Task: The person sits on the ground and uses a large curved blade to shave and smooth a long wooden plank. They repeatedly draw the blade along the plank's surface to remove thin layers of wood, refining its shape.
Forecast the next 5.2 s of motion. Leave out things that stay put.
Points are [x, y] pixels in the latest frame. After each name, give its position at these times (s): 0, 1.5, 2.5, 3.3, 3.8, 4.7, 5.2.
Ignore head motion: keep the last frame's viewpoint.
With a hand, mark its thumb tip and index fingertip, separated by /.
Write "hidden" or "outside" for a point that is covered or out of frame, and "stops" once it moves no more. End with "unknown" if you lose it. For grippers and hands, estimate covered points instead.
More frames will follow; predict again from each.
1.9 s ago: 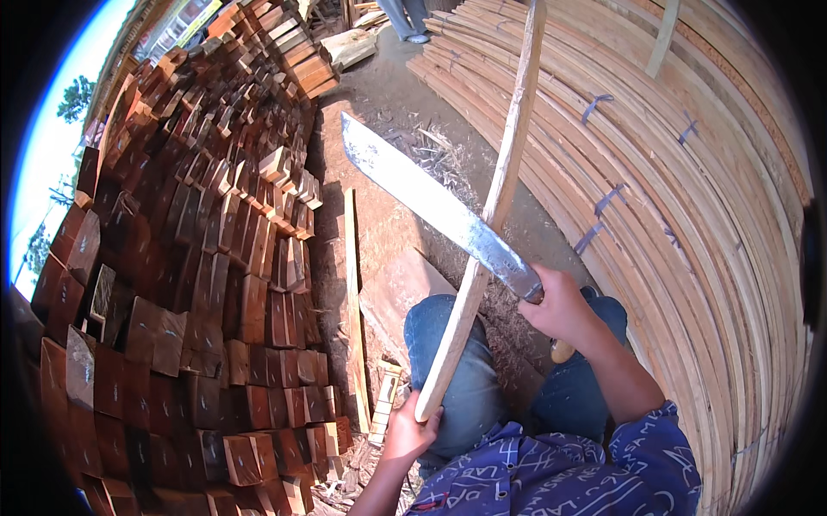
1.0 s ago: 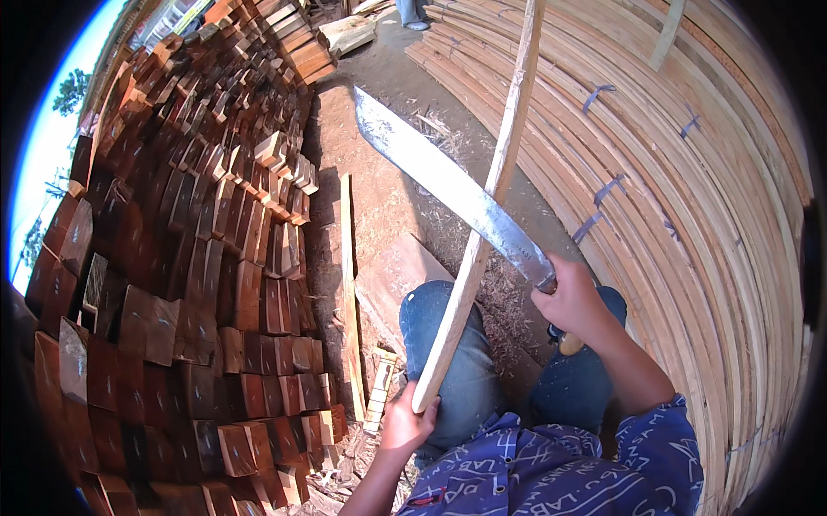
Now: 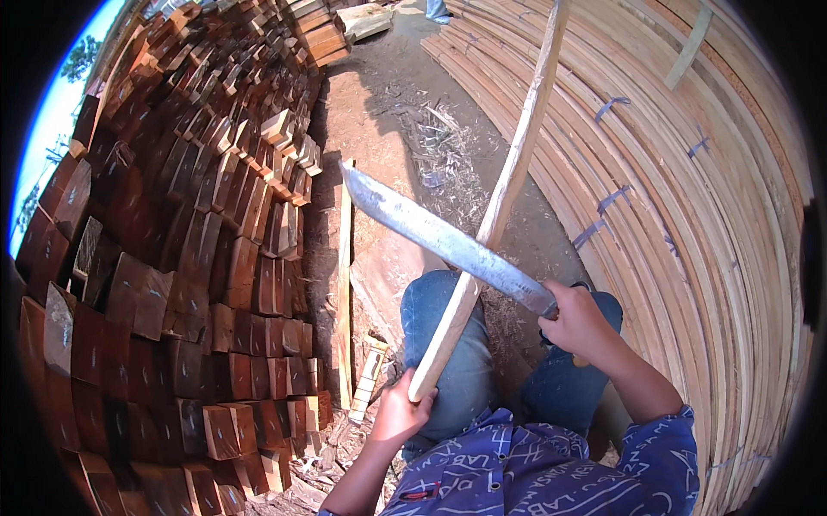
large curved machete: [463, 252] [474, 241] [502, 185] [515, 172] [474, 267] [621, 309] [584, 268]
narrow shaved wooden plank: [501, 200] [508, 198] [503, 186] [503, 188] [502, 198] [389, 174] [415, 250]
left hand: [434, 394]/[423, 375] [432, 394]/[418, 370] [431, 394]/[420, 371] [433, 393]/[422, 372] [433, 391]/[426, 368] [367, 284]/[359, 265] [399, 331]/[394, 320]
right hand: [539, 318]/[538, 291] [542, 315]/[545, 295] [539, 297]/[544, 270] [539, 303]/[542, 278] [526, 341]/[530, 323] [603, 369]/[612, 358] [582, 333]/[588, 321]

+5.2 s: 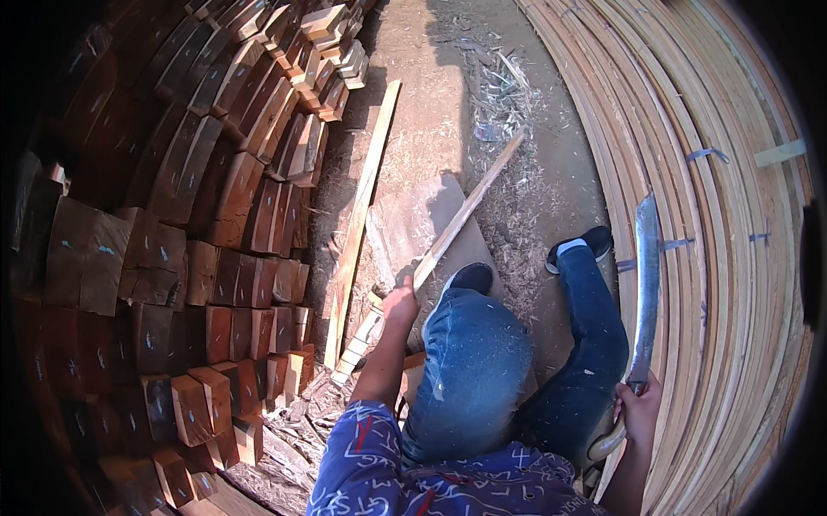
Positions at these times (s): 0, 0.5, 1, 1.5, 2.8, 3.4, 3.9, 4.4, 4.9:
large curved machete: [646, 320] [597, 280] [580, 284] [599, 315] [530, 352] [558, 263] [494, 339] [499, 293] [686, 128]
wide wooden plank with dark streak: [359, 219] [359, 219] [364, 191] [357, 170] [663, 337] [638, 301] [614, 286] [641, 280] [634, 325]
left hand: [411, 298]/[407, 283] [410, 285]/[387, 270] [353, 310]/[334, 301] [336, 299]/[327, 293] [418, 444]/[392, 416] [424, 430]/[398, 400] [434, 424]/[399, 403] [440, 426]/[404, 404] [439, 429]/[408, 408]
right hand: [619, 384]/[628, 375] [590, 346]/[597, 334] [574, 339]/[580, 328] [584, 374]/[592, 364] [592, 425]/[614, 421] [619, 332]/[634, 329] [600, 342]/[614, 333] [610, 336]/[621, 330] [723, 261]/[727, 265]

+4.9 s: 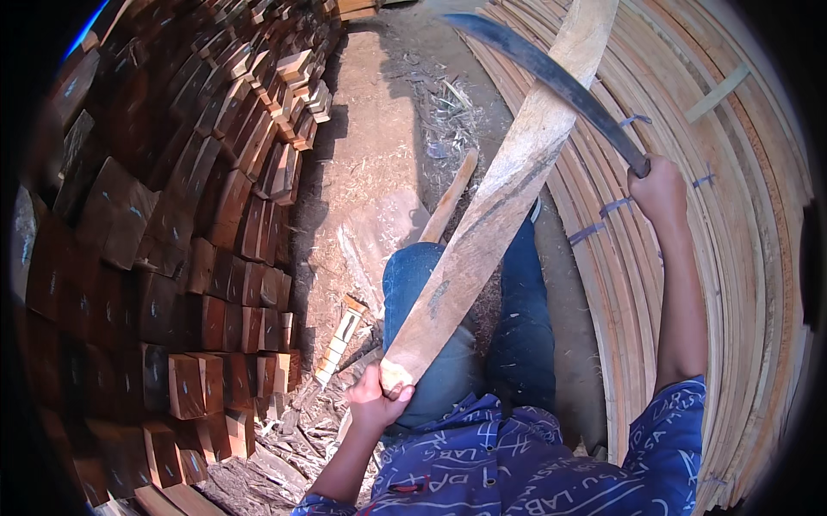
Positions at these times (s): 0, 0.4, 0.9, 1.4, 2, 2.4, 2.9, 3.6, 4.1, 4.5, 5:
large curved machete: [569, 88] [574, 147] [493, 182] [574, 127] [450, 271] [312, 330] [332, 304] [256, 408] [264, 408] [405, 285] [596, 197]
wide wooden plank with dark streak: [510, 183] [499, 156] [535, 171] [543, 165] [496, 274] [459, 325] [482, 319] [480, 320] [484, 319] [500, 320] [538, 218]
left hand: [416, 387]/[385, 369] [415, 384]/[379, 366] [405, 380]/[372, 362] [407, 372]/[375, 358] [416, 374]/[378, 341] [435, 317]/[400, 309] [437, 314]/[408, 305] [446, 306]/[409, 304] [446, 305]/[410, 303] [423, 317]/[396, 322] [392, 332]/[389, 356]
right hand: [634, 179]/[641, 182] [600, 267]/[610, 278] [557, 263]/[566, 266] [571, 231]/[575, 246] [482, 366]/[499, 362] [377, 439]/[386, 435] [360, 401]/[352, 387] [342, 475]/[303, 453] [330, 454]/[326, 446] [451, 395]/[438, 371] [615, 312]/[621, 308]

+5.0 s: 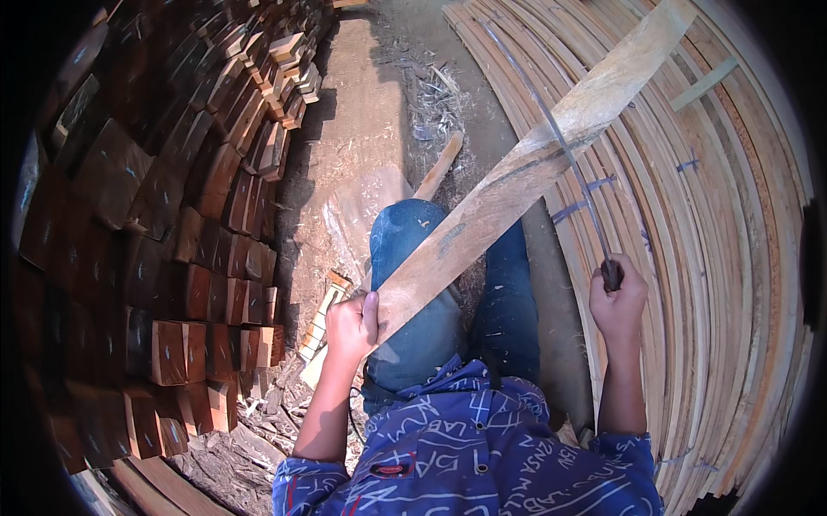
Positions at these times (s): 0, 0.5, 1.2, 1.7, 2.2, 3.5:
large curved machete: [572, 161] [432, 245] [546, 121] [376, 243] [530, 95] [617, 95]
wide wooden plank with dark streak: [517, 183] [508, 191] [492, 177] [465, 155] [477, 159] [501, 153]
left hand: [375, 294]/[372, 320] [369, 300]/[364, 324] [351, 300]/[356, 327] [346, 324]/[335, 326] [347, 312]/[341, 334] [344, 322]/[337, 333]
right hand: [596, 273]/[601, 268] [522, 241]/[533, 234] [595, 210]/[602, 209] [462, 296]/[468, 287] [541, 203]/[544, 208] [573, 180]/[586, 188]

